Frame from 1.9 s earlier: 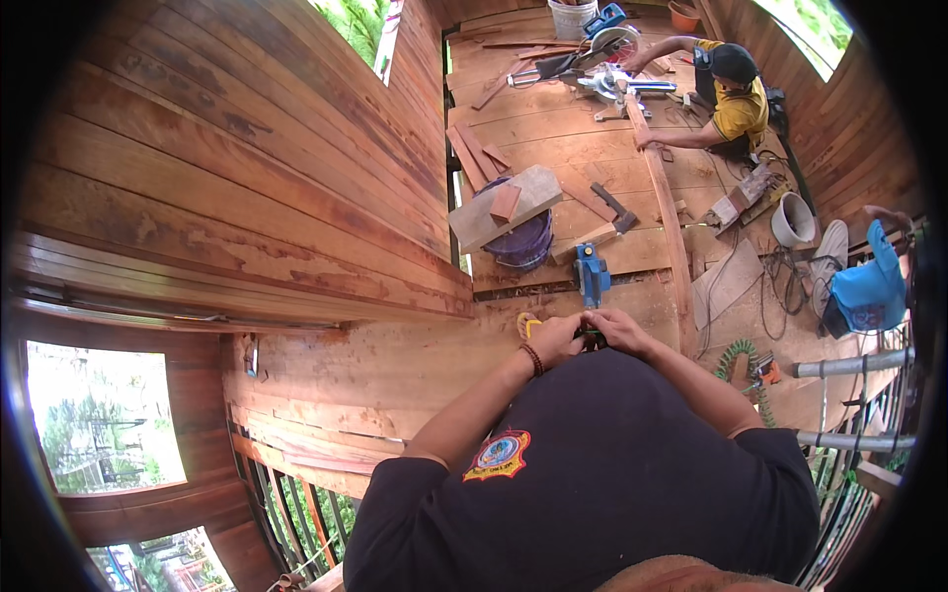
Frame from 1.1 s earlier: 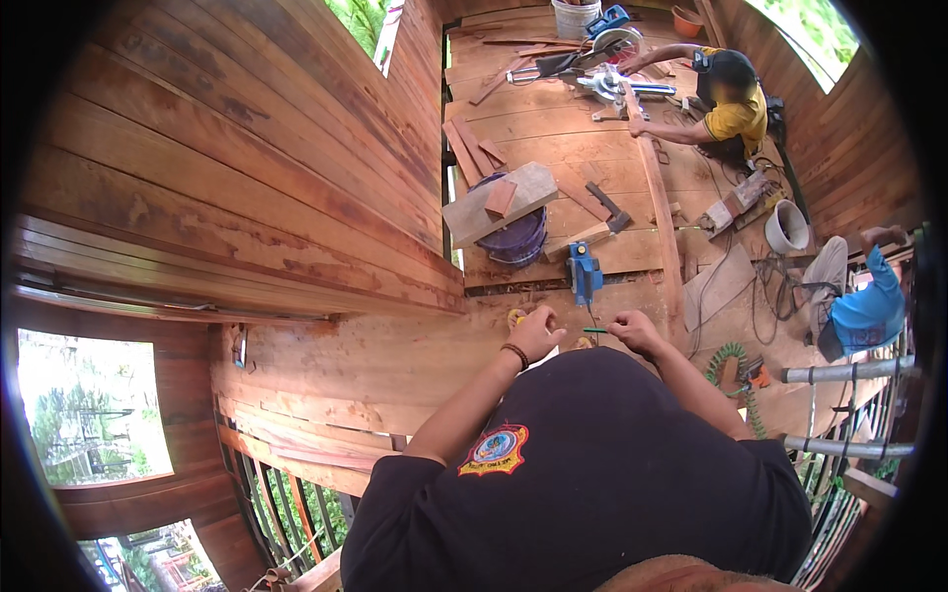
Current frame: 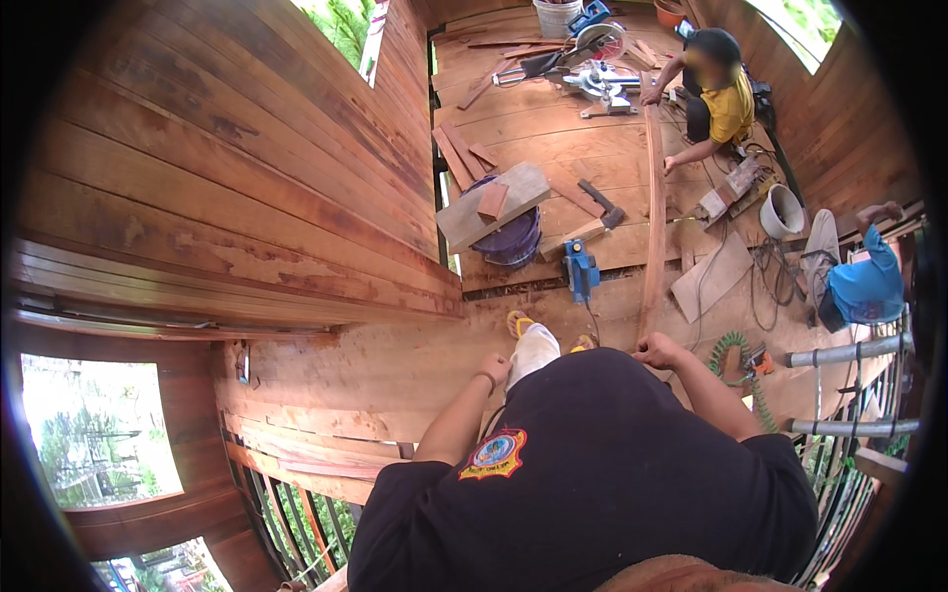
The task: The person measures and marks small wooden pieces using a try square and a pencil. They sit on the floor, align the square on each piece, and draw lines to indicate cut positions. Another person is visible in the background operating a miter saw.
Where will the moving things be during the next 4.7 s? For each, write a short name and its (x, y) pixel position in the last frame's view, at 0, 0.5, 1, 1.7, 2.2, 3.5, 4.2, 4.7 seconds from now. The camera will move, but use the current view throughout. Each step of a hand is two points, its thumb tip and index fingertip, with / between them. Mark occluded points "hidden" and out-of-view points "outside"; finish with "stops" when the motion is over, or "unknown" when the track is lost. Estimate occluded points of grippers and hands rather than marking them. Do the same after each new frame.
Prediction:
left hand: (510, 362)/(507, 365) (508, 365)/(503, 370) (507, 362)/(503, 366) (511, 360)/(506, 365) (510, 359)/(506, 362) (513, 362)/(509, 366) (497, 300)/(485, 299) (509, 219)/(484, 212)
right hand: (632, 359)/(642, 357) (629, 361)/(636, 360) (627, 358)/(635, 359) (630, 359)/(635, 361) (627, 358)/(634, 360) (628, 360)/(632, 364) (654, 366)/(654, 368) (636, 352)/(637, 357)

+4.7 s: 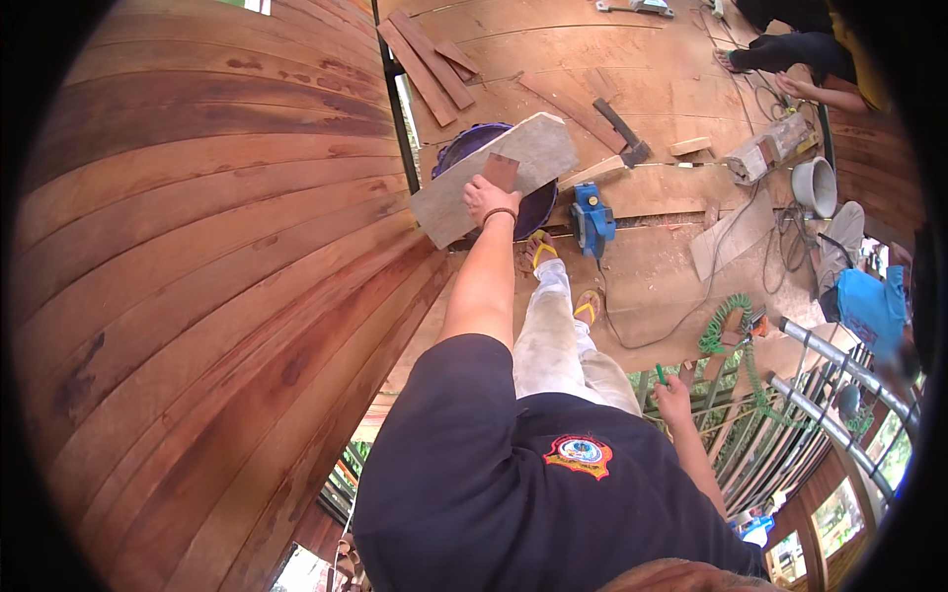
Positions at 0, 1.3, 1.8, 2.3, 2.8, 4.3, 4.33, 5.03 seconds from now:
green pencil: (662, 376) (675, 401) (694, 412) (697, 414) (686, 428) (340, 510) (336, 509) (244, 467)
stack of small wooden pieces: (499, 176) (644, 432) (655, 471) (654, 462) (662, 465) (361, 530) (356, 528) (249, 482)
left hand: (516, 195)/(478, 182) (645, 427)/(614, 403) (637, 479)/(656, 438) (649, 455)/(664, 437) (662, 451)/(671, 424) (375, 522)/(356, 498) (371, 521)/(353, 496) (259, 475)/(258, 463)
right hand: (657, 387)/(657, 387) (647, 419)/(643, 397) (678, 436)/(641, 415) (675, 431)/(655, 409) (674, 443)/(665, 427) (362, 522)/(358, 510) (357, 521)/(354, 509) (255, 480)/(256, 470)

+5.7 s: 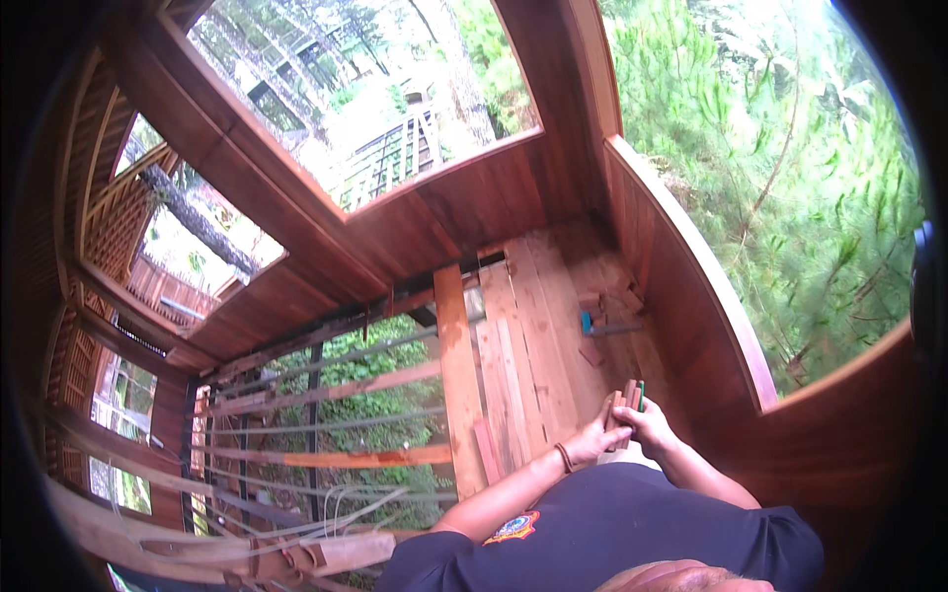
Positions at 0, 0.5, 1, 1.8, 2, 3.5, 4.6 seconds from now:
green pencil: (641, 394) (596, 244) (578, 232) (595, 341) (595, 342) (589, 145) (578, 127)
stack of small wooden pieces: (624, 408) (584, 255) (562, 233) (577, 334) (577, 336) (579, 152) (573, 133)
try square with teal handle: (603, 329) (603, 329) (603, 329) (609, 336) (609, 342) outside outside
left hand: (628, 427)/(627, 403) (587, 265)/(587, 259) (561, 229)/(569, 237) (603, 340)/(600, 334) (603, 342)/(604, 339) outside outside
right hand: (616, 409)/(618, 401) (577, 248)/(583, 253) (560, 224)/(565, 234) (579, 328)/(583, 340) (578, 330)/(582, 341) (575, 147)/(578, 150) (568, 130)/(570, 135)

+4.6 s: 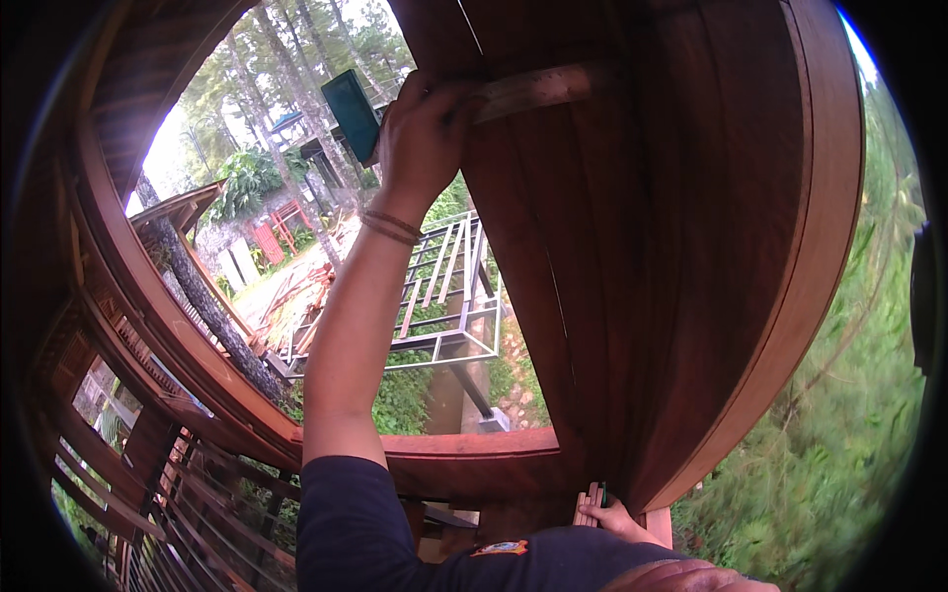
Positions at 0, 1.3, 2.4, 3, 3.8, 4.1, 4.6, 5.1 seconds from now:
green pencil: (603, 494) (601, 489) (614, 504) (610, 531) outside outside outside outside
stack of small wooden pieces: (590, 506) (585, 504) (596, 515) (589, 537) outside outside outside outside
try square with teal handle: (462, 107) (471, 109) (471, 108) (489, 101) (511, 88) (507, 93) (491, 95) (486, 94)
left hand: (474, 104)/(471, 89) (481, 108)/(479, 97) (479, 105)/(479, 93) (486, 101)/(492, 93) (494, 94)/(507, 88) (496, 96)/(505, 86) (495, 92)/(492, 83) (490, 90)/(489, 82)
right hand: (582, 506)/(586, 500) (578, 498)/(583, 494) (590, 511)/(597, 501) (585, 530)/(596, 525) outside outside outside outside

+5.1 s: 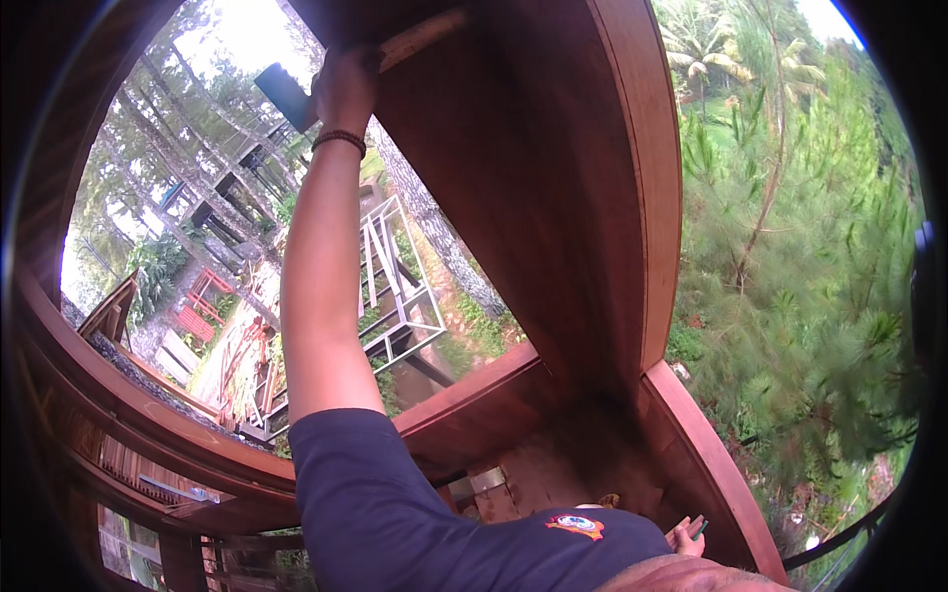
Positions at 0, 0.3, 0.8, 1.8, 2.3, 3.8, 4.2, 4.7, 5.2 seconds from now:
green pencil: (698, 531) (724, 470) (726, 454) (724, 447) (722, 441) hidden hidden hidden hidden
stack of small wooden pieces: (681, 534) (710, 474) (719, 462) (720, 454) (720, 448) hidden hidden hidden hidden
right hand: (680, 528)/(690, 523) (698, 479)/(726, 465) (719, 475)/(738, 450) (718, 469)/(737, 446) (715, 463)/(737, 443) unknown

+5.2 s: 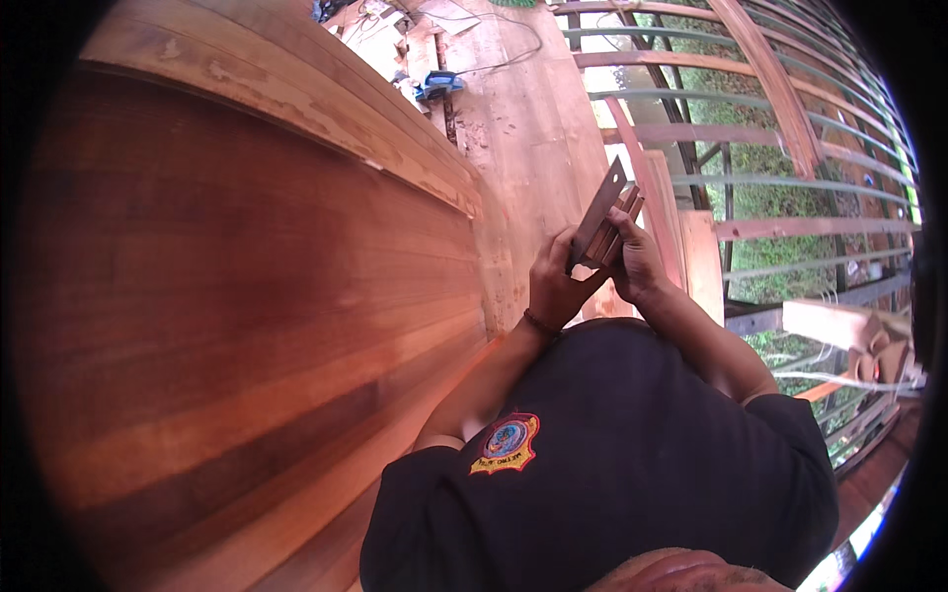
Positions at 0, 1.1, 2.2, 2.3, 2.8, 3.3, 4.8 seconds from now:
green pencil: hidden outside outside outside outside (288, 13) (350, 65)
stack of small wooden pieces: (612, 232) outside outside outside outside (287, 23) (354, 73)
try square with teal handle: (594, 219) outside outside outside (302, 14) (281, 38) (307, 59)
left hand: (605, 264)/(580, 227) outside outside outside (303, 8)/(313, 7) (282, 33)/(292, 29) (311, 54)/(312, 63)
right hand: (611, 207)/(597, 212) outside outside outside outside (285, 18)/(285, 19) (352, 65)/(353, 65)

